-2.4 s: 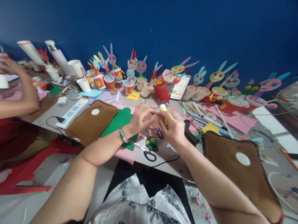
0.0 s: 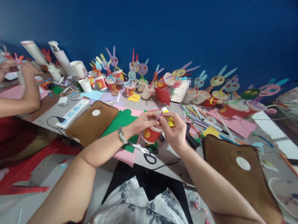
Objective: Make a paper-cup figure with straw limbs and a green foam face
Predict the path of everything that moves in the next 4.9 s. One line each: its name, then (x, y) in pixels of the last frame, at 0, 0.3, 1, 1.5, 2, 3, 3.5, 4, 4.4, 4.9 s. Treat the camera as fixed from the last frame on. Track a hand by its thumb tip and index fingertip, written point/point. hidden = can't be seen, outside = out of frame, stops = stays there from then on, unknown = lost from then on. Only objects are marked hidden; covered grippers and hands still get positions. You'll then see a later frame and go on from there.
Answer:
yellow glue stick: (169, 118) (177, 116) (165, 122) (165, 121) (162, 122) (174, 121) (160, 124) (163, 121) (181, 112) (164, 122)
left hand: (161, 124)/(161, 120) (161, 117)/(158, 118) (161, 120)/(163, 119) (161, 119)/(163, 119) (158, 119)/(160, 122) (157, 119)/(153, 124) (158, 120)/(160, 121) stops
right hand: (161, 118)/(160, 117) (169, 115)/(169, 110) (160, 123)/(160, 116) (159, 122)/(159, 117) (161, 123)/(158, 118) (166, 120)/(170, 114) (161, 123)/(157, 120) (160, 122)/(159, 117) (174, 111)/(177, 110) (159, 122)/(160, 118)

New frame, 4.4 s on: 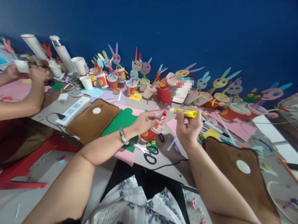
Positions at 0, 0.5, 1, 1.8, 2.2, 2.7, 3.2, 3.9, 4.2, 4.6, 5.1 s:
yellow glue stick: (184, 113) (167, 122) (167, 123) (176, 115) (173, 116) (176, 118) (175, 118) (162, 120) (161, 116) (162, 115) (175, 114)
left hand: (161, 121)/(161, 124) (160, 121)/(161, 123) (161, 120)/(164, 120) (161, 118)/(162, 119) (162, 119)/(162, 122) (161, 121)/(163, 121) (162, 118)/(163, 118) (158, 116)/(160, 117) (158, 116)/(159, 116) (159, 115)/(159, 116) (160, 118)/(159, 120)
right hand: (177, 111)/(180, 111) (161, 122)/(163, 118) (164, 121)/(163, 117) (171, 114)/(174, 114) (168, 112)/(171, 116) (169, 114)/(174, 117) (169, 119)/(172, 116) (160, 123)/(159, 123) (162, 123)/(157, 121) (162, 121)/(158, 119) (170, 115)/(171, 110)

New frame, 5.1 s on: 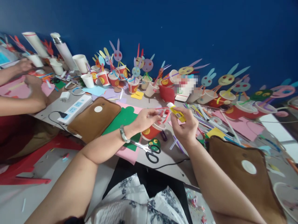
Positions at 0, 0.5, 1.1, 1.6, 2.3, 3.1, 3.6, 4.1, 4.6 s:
yellow glue stick: (177, 113) (168, 118) (178, 114) (170, 120) (176, 119) (166, 122) (177, 120) (178, 116) (172, 120)
right hand: (173, 114)/(173, 109) (164, 118)/(166, 114) (172, 112)/(174, 110) (164, 119)/(165, 116) (169, 117)/(171, 114) (161, 122)/(162, 120) (170, 118)/(173, 116) (169, 116)/(172, 115) (166, 118)/(169, 118)

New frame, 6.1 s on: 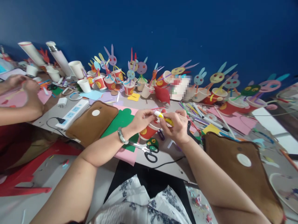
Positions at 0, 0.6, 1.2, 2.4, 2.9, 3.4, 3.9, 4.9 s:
red paper cup: (149, 131) (149, 128) (148, 126) (149, 124) (151, 124) (151, 126) (152, 127) (152, 128)
yellow glue stick: (164, 118) (165, 115) (169, 114) (171, 121) stops
black hot glue gun: (192, 133) (192, 133) hidden (185, 127) (190, 118) (201, 108) (191, 113) (173, 121)
left hand: (159, 116)/(158, 118) (158, 116)/(157, 117) (155, 111)/(155, 114) (154, 111)/(155, 112) (155, 112)/(155, 112) (155, 113)/(156, 113) (158, 115)/(158, 116) (157, 116)/(159, 116)
right hand: (161, 119)/(162, 118) (162, 116)/(163, 113) (172, 116)/(171, 114) (184, 134)/(188, 131) (189, 124)/(196, 118) (190, 112)/(193, 112) unknown

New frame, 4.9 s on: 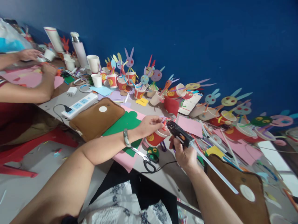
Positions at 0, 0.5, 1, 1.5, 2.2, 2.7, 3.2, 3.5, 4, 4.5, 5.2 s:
red paper cup: (156, 137) (157, 137) (157, 137) (157, 137) (156, 134) (151, 122) (153, 125) (154, 123) (154, 124) (154, 124) (161, 147)
purple straw piece: (163, 119) (163, 119) (163, 120) (163, 120) (163, 118) (152, 105) (155, 108) (154, 107) (155, 107) (155, 108) hidden
black hot glue gun: (180, 134) (179, 134) (179, 134) (179, 134) (185, 132) (187, 136) (187, 140) (187, 140) (187, 140) (187, 140) hidden
green foam face: (153, 153) (153, 153) (153, 153) (153, 153) (153, 153) (153, 153) (153, 153) (152, 153) (151, 153) (151, 155) (181, 135)
left hand: (164, 125)/(166, 126) (164, 126)/(165, 127) (164, 125)/(165, 127) (164, 125)/(164, 127) (162, 122)/(164, 124) (154, 109)/(155, 110) (157, 112)/(158, 114) (157, 110)/(158, 111) (158, 111)/(159, 111) (158, 112)/(159, 112) (168, 133)/(169, 135)
right hand: (173, 138)/(171, 144) (174, 137)/(172, 146) (174, 137)/(172, 146) (173, 137)/(172, 146) (179, 135)/(178, 137) (186, 139)/(192, 136) (155, 148)/(159, 146) (154, 151)/(156, 148) (152, 153)/(155, 150) (153, 154)/(155, 152) (185, 137)/(189, 137)

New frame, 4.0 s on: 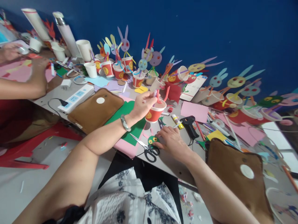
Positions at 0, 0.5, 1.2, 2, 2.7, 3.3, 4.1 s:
red paper cup: (155, 112) (155, 112) (162, 134) (162, 140) stops
green foam face: (153, 141) (154, 143) (185, 121) (179, 118) (179, 119) (180, 120) (180, 122)
left hand: (159, 97)/(160, 98) (158, 99)/(160, 98) (170, 120)/(171, 122) (175, 127)/(174, 130) (177, 124)/(172, 130) (178, 126)/(173, 131) (179, 129)/(172, 133)
right hand: (154, 141)/(157, 138) (155, 142)/(157, 140) (188, 123)/(192, 122) (183, 120)/(186, 120) (181, 121)/(185, 119) (175, 123)/(183, 117) (175, 125)/(184, 118)

